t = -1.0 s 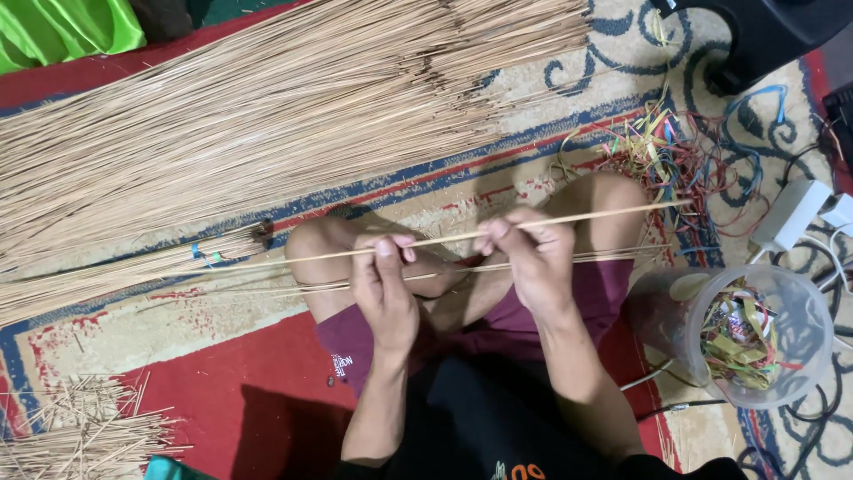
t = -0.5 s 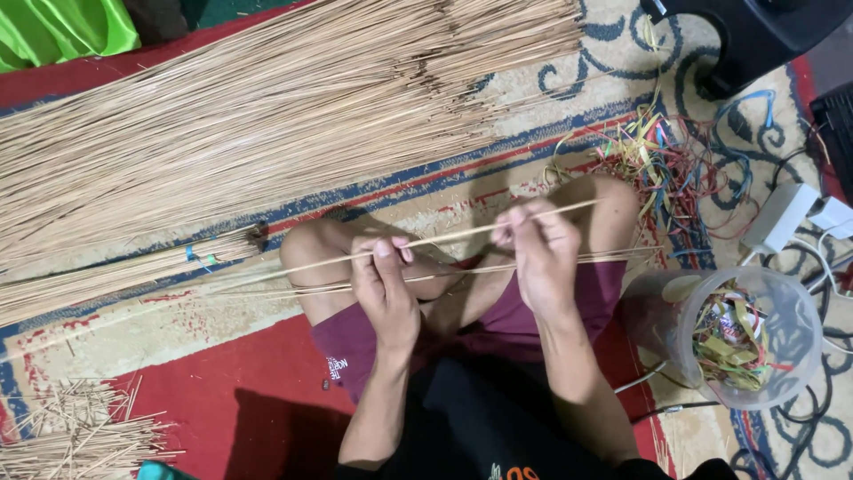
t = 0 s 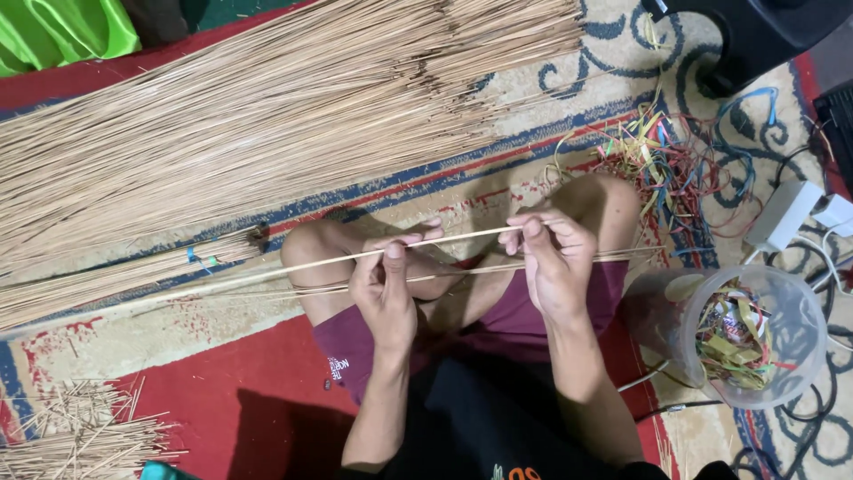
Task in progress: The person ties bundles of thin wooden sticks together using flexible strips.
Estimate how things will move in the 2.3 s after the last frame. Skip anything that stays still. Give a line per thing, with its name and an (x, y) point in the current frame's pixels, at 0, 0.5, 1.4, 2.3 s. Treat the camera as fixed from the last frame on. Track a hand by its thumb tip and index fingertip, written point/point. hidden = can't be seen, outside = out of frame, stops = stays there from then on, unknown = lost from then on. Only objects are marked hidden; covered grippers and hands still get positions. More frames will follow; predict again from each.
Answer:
single thin wooden stick: (269, 275) (284, 264) (292, 270) (277, 304)
left hand: (403, 237)/(425, 236) (374, 247)/(401, 247) (352, 255)/(379, 257) (360, 270)/(390, 262)
right hand: (528, 220)/(511, 223) (550, 226)/(519, 227) (508, 245)/(501, 240) (532, 218)/(508, 255)

